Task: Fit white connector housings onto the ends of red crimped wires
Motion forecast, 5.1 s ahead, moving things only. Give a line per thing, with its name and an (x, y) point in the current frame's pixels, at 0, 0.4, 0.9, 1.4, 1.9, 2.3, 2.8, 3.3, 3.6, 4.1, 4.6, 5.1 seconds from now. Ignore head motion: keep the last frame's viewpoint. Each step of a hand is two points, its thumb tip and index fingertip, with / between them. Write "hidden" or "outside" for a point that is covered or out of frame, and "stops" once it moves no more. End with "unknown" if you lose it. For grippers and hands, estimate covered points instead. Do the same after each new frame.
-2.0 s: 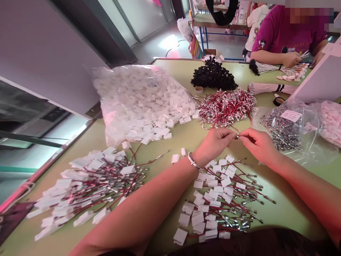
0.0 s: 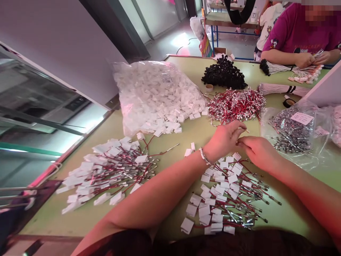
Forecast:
red crimped wire: (238, 142) (245, 139) (242, 141) (246, 138) (245, 140) (247, 141) (246, 143) (242, 147) (241, 146) (245, 165) hidden hidden
white connector housing: hidden (223, 141) (234, 134) (239, 134) (240, 135) (240, 137) (241, 140) (237, 148) hidden hidden hidden hidden
red crimped wire: (244, 129) (244, 129) (244, 129) (244, 129) (244, 129) (244, 129) (244, 129) (244, 129) (244, 129) (253, 129) (244, 126) (244, 126)
left hand: (239, 128)/(243, 128) (225, 143)/(225, 143) (234, 130)/(237, 132) (238, 135)/(241, 129) (240, 136)/(242, 132) (240, 137)/(242, 134) (242, 141)/(243, 138) (237, 152)/(237, 152) (241, 150)/(234, 155) (246, 165)/(246, 172) (239, 134)/(243, 137) (242, 135)/(244, 141)
right hand: (243, 143)/(240, 148) (248, 143)/(249, 147) (247, 144)/(246, 147) (249, 141)/(248, 145) (250, 142)/(248, 146) (251, 142)/(250, 147) (247, 143)/(248, 151) (251, 134)/(253, 139) (250, 134)/(251, 138) (263, 122)/(266, 129) (264, 135)/(264, 139) (266, 132)/(264, 133)

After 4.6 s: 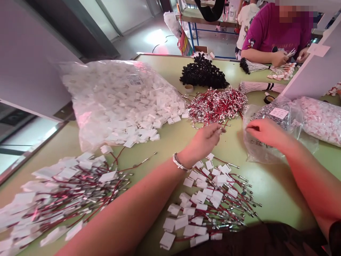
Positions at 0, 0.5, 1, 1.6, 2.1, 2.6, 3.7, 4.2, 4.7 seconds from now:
red crimped wire: (225, 126) (225, 126) (229, 145) (229, 136) (233, 130) (231, 136) (231, 135) (230, 139) (229, 141)
left hand: (221, 134)/(226, 137) (224, 135)/(227, 141) (222, 146)/(222, 151) (222, 136)/(223, 139) (169, 109)/(169, 112) (169, 114)/(173, 112) (224, 140)/(225, 134) (224, 141)/(226, 134) (225, 140)/(227, 143)
right hand: (247, 132)/(248, 137) (249, 129)/(248, 131) (234, 144)/(234, 149) (239, 136)/(238, 139) (236, 135)/(231, 133) (238, 138)/(234, 140) (236, 137)/(235, 140) (234, 141)/(235, 145) (235, 142)/(235, 147)

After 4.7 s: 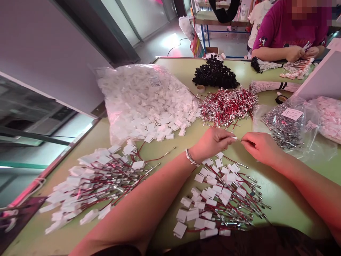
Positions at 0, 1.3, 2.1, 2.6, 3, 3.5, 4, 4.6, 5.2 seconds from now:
white connector housing: (234, 138) (235, 147) (236, 145) (232, 141) (235, 146) hidden hidden (234, 146) (235, 138)
left hand: (235, 139)/(236, 142) (237, 145)/(234, 150) (238, 141)/(233, 149) (235, 137)/(228, 148) (237, 142)/(232, 150) (233, 137)/(230, 141) (231, 138)/(228, 140) (235, 150)/(236, 152) (236, 141)/(239, 135)
right hand: (244, 142)/(244, 147) (239, 145)/(243, 152) (239, 142)/(243, 149) (241, 141)/(242, 147) (239, 143)/(243, 151) (248, 139)/(252, 146) (267, 132)/(267, 135) (244, 146)/(248, 155) (243, 145)/(246, 151)

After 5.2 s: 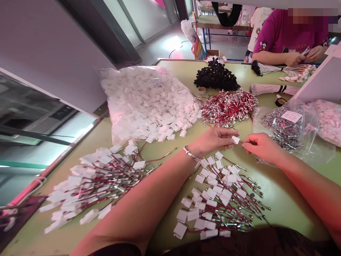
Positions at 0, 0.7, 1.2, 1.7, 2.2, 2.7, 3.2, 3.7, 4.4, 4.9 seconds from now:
red crimped wire: hidden hidden hidden (231, 129) (239, 135) (242, 148) (239, 139) (241, 137) (238, 140) (240, 143)
left hand: (236, 142)/(240, 136) (235, 146)/(237, 144) (234, 141)/(226, 146) (229, 140)/(227, 138) (236, 136)/(235, 140) (238, 148)/(236, 151) (236, 138)/(237, 142) (186, 132)/(187, 128) (231, 131)/(231, 135) (235, 135)/(232, 137)
right hand: (243, 146)/(246, 153) (241, 148)/(244, 154) (269, 130)/(270, 132) (260, 130)/(258, 131) (243, 137)/(241, 138) (242, 147)/(247, 153) (244, 142)/(241, 143) (246, 140)/(244, 142) (242, 142)/(243, 148) (243, 142)/(243, 150)

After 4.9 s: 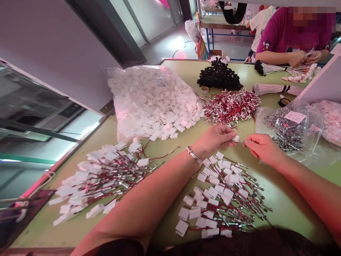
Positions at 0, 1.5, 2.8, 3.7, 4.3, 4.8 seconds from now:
white connector housing: (235, 138) (237, 138) (221, 154) hidden hidden hidden
red crimped wire: hidden hidden (228, 133) (240, 134) (244, 149) (251, 135)
left hand: (237, 134)/(235, 137) (239, 137)/(241, 139) (222, 133)/(222, 136) (236, 135)/(238, 140) (240, 150)/(237, 153) (196, 119)/(187, 120)
right hand: (245, 142)/(245, 150) (244, 141)/(245, 148) (269, 136)/(270, 136) (247, 135)/(244, 135) (242, 149)/(249, 154) (261, 135)/(262, 137)

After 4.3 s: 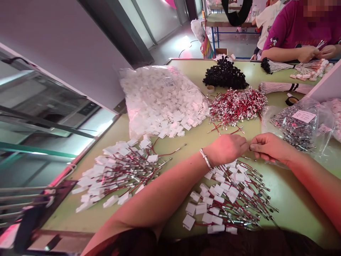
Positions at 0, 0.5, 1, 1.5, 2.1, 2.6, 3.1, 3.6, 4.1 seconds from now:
red crimped wire: (249, 148) (256, 134) (256, 131) (256, 129) (249, 135) (249, 136) (248, 136) (249, 136) (247, 138)
white connector housing: hidden hidden hidden (197, 139) (197, 139) (197, 139) (200, 140) (220, 137) (240, 134)
left hand: (245, 148)/(242, 152) (202, 118)/(194, 118) (188, 124)/(193, 124) (201, 124)/(203, 124) (206, 125)/(208, 128) (198, 135)/(196, 131) (196, 143)/(201, 141) (205, 131)/(206, 131) (239, 134)/(241, 132)
right hand: (248, 148)/(255, 153) (267, 135)/(268, 136) (256, 133)/(255, 135) (259, 132)/(258, 133) (254, 137)/(253, 140) (254, 139)/(252, 141) (255, 139)/(251, 141) (257, 137)/(254, 140) (252, 139)/(251, 145)

